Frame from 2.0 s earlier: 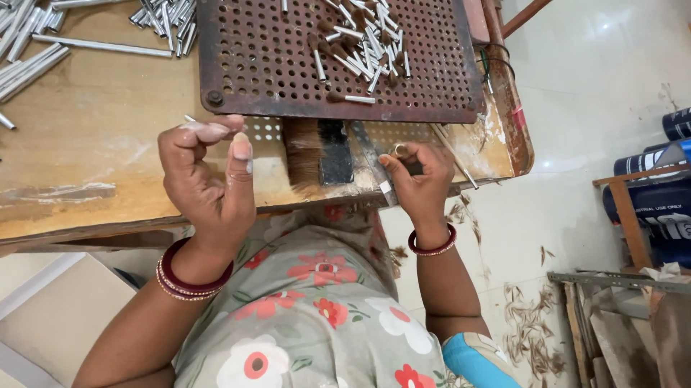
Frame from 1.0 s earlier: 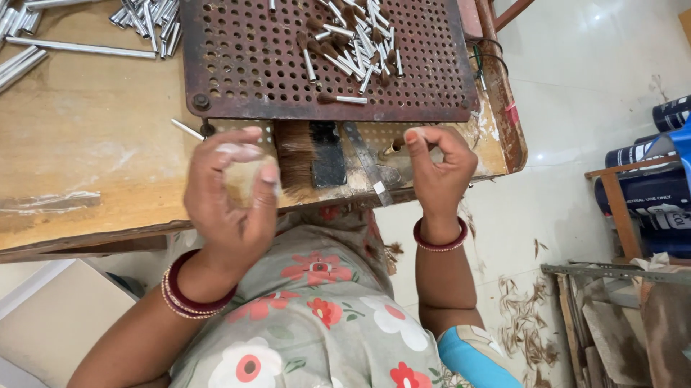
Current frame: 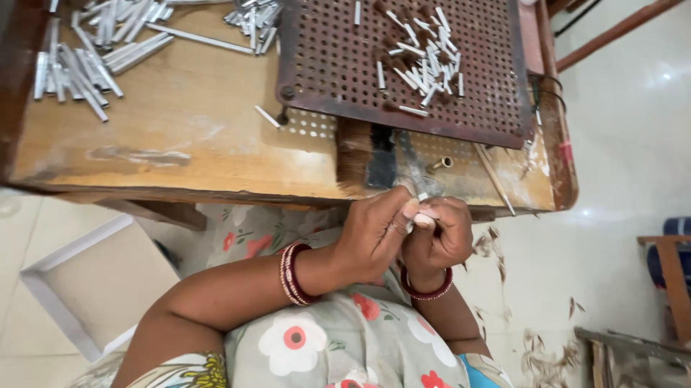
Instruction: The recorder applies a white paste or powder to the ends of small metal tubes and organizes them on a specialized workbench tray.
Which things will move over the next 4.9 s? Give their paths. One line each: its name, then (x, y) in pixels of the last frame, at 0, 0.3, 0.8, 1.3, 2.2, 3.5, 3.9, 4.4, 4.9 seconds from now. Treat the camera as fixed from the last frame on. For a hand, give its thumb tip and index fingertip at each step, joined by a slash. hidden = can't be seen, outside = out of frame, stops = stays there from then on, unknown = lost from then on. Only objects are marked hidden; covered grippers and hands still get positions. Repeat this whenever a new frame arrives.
short silver metal tube: (267, 115) (223, 134) (346, 181) (406, 212) (403, 213) (343, 163) (348, 169) (350, 174) (368, 193)
thin wooden stick: (494, 180) (494, 180) (494, 180) (494, 180) (494, 180) (468, 184) (398, 210) (395, 208) (464, 170)
tuft of brown bristles: (417, 205) (435, 209) (412, 201) (417, 217) (419, 218) hidden (371, 186) (366, 187) (362, 188)
left hand: (412, 206)/(404, 213) (288, 138)/(278, 136) (330, 189)/(349, 170) (373, 222)/(390, 198) (377, 218)/(390, 202) (349, 175)/(347, 175) (351, 178)/(352, 178) (355, 186)/(355, 182) (377, 204)/(370, 201)
right hand: (417, 211)/(425, 208) (448, 213)/(451, 204) (428, 209)/(428, 199) (438, 220)/(427, 211) (426, 234)/(436, 208) (481, 202)/(488, 201) (423, 227)/(433, 222) (419, 227)/(429, 221) (474, 183)/(478, 172)

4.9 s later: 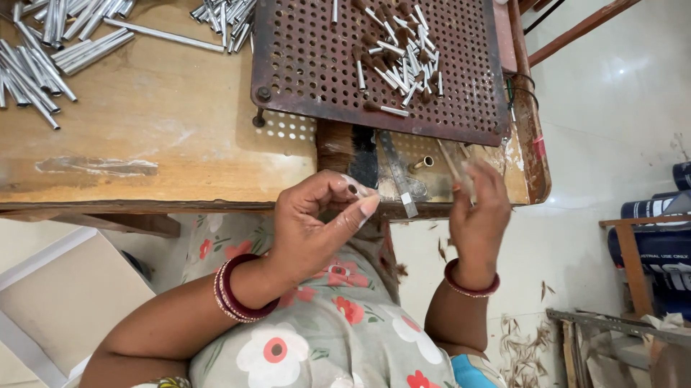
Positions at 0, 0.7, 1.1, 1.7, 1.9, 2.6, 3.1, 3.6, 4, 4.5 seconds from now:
short silver metal tube: (358, 194) (387, 233) (386, 226) (429, 232) (433, 229) (440, 198) hidden hidden hidden hidden
thin wooden stick: (451, 167) (483, 176) stops
tuft of brown bristles: (352, 189) (366, 202) (374, 210) (429, 216) (428, 214) (430, 183) hidden hidden hidden hidden
left hand: (367, 204)/(361, 201) (368, 213)/(371, 219) (383, 235)/(380, 230) (393, 247)/(399, 228) (393, 269)/(387, 251) (392, 242)/(390, 226) (338, 190)/(342, 108) (355, 196)/(341, 118) (320, 183)/(346, 144) (318, 171)/(315, 139)
right hand: (461, 179)/(465, 168) (389, 245)/(395, 231) (389, 245)/(396, 229) (423, 247)/(435, 236) (438, 235)/(442, 230) (449, 206)/(452, 199) (396, 172)/(404, 159) (417, 202)/(408, 140) (435, 207)/(398, 121) (341, 163)/(345, 158)

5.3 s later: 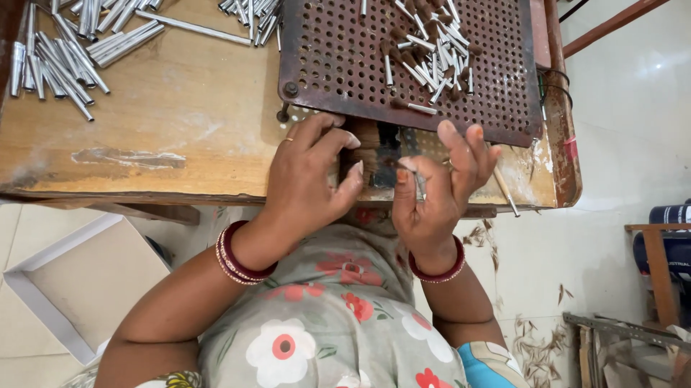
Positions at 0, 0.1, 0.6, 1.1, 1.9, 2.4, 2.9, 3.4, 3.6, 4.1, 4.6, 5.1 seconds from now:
tuft of brown bristles: (393, 164) (388, 175) (404, 189) (465, 172) (459, 166) (454, 163) (456, 163) (458, 159) (464, 162) (471, 178) (453, 207) (425, 202)
left hand: (357, 167)/(350, 145) (365, 171)/(356, 158) (405, 194)/(388, 199) (448, 172)/(474, 136) (399, 163)/(404, 145) (364, 182)/(356, 143) (370, 173)/(354, 134) (362, 159)/(341, 149) (380, 165)/(365, 158) (433, 186)/(430, 154) (438, 200)/(426, 204) (416, 212)/(408, 207)
right hand: (404, 168)/(408, 162) (402, 181)/(406, 174) (404, 206)/(407, 191) (479, 161)/(476, 161) (441, 195)/(483, 150) (435, 168)/(449, 163) (436, 168)/(452, 161) (437, 163)/(455, 166) (447, 162)/(464, 157) (492, 177)/(484, 174) (473, 221)/(465, 199) (434, 203)/(436, 199)

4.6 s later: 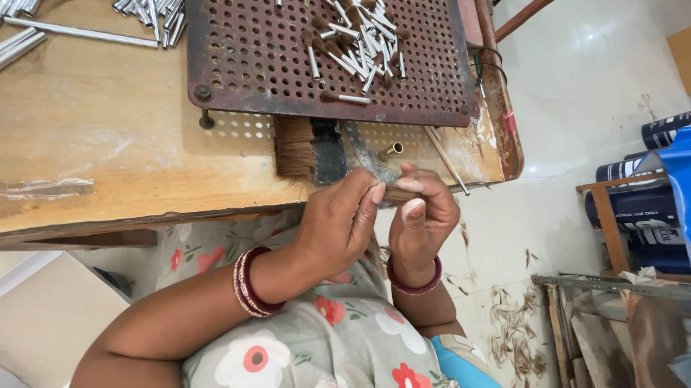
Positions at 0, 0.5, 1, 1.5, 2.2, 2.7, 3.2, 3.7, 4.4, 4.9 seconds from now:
short silver metal tube: hidden hidden hidden hidden hidden outside (271, 137) (356, 209) (352, 216) (342, 213)
tuft of brown bristles: (396, 195) (371, 193) (312, 180) (325, 196) (371, 189) (372, 189) (367, 202) (371, 211) (362, 215) (366, 213)
left hand: (380, 190)/(370, 195) (363, 205)/(353, 201) (293, 176)/(291, 182) (318, 196)/(319, 204) (15, 42)/(15, 31) outside (280, 158)/(280, 159) (335, 219)/(340, 201) (337, 223)/(337, 205) (336, 221)/(333, 204)
right hand: (416, 206)/(409, 185) (379, 194)/(381, 189) (324, 184)/(322, 173) (329, 202)/(338, 191) (385, 194)/(391, 179) (387, 198)/(394, 182) (385, 206)/(389, 189) (392, 213)/(386, 201) (355, 223)/(367, 209) (366, 239)/(383, 187)

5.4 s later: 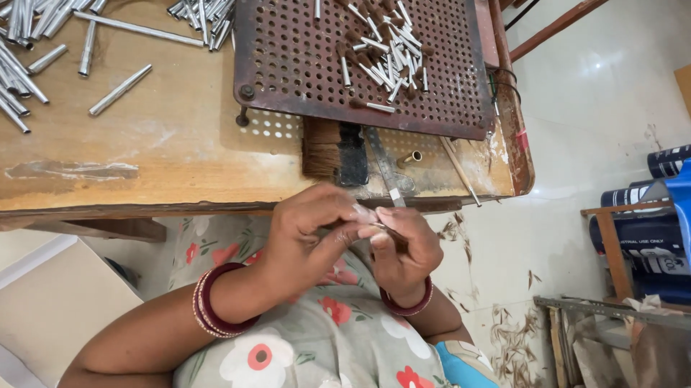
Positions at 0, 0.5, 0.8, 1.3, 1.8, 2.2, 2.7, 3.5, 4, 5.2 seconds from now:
short silver metal tube: (373, 223) (314, 178) (304, 168) (312, 176) (340, 196) (373, 232) (366, 240) (372, 233) (411, 232) (375, 227)
thin wooden stick: (460, 171) (452, 162) (399, 223) (362, 210) (435, 172) (452, 180) stops
tuft of brown bristles: hidden hidden hidden hidden (334, 191) hidden hidden (371, 218) (409, 216) (377, 215)
left hand: (362, 230)/(360, 218) (322, 191)/(315, 195) (308, 179)/(312, 173) (320, 189)/(320, 187) (349, 209)/(339, 214) (363, 232)/(357, 215) (354, 223)/(356, 227) (368, 243)/(362, 236) (368, 263)/(366, 238) (381, 238)/(370, 241)
right hand: (386, 242)/(396, 212) (454, 164)/(466, 164) (419, 233)/(426, 229) (389, 225)/(398, 220) (440, 184)/(445, 175) (368, 242)/(376, 223) (370, 253)/(372, 236) (364, 258)/(375, 255) (412, 242)/(421, 236) (366, 267)/(377, 250)

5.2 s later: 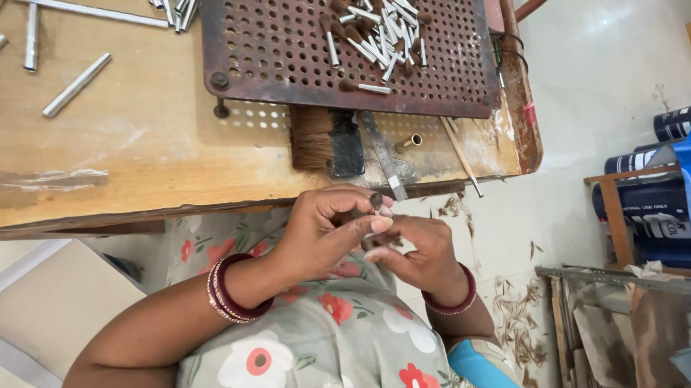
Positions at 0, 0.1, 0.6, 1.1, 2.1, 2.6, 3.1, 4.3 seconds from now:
short silver metal tube: (375, 212) (368, 209) (332, 42) stops
tuft of brown bristles: (376, 200) (366, 198) (320, 15) stops
tuft of brown bristles: hidden hidden hidden hidden hidden (310, 156) (347, 159) (372, 200)
left hand: (381, 225)/(370, 228) (370, 219)/(371, 212) (272, 165)/(301, 121) (318, 188)/(313, 114) (286, 155)/(282, 136) (303, 176)/(299, 152) (308, 176)/(291, 148) (372, 208)/(364, 215)
right hand: (367, 253)/(378, 235) (370, 230)/(375, 223) (349, 162)/(362, 149) (370, 178)/(369, 158) (319, 171)/(322, 163) (318, 155)/(324, 157) (355, 165)/(365, 154) (376, 214)/(382, 200)

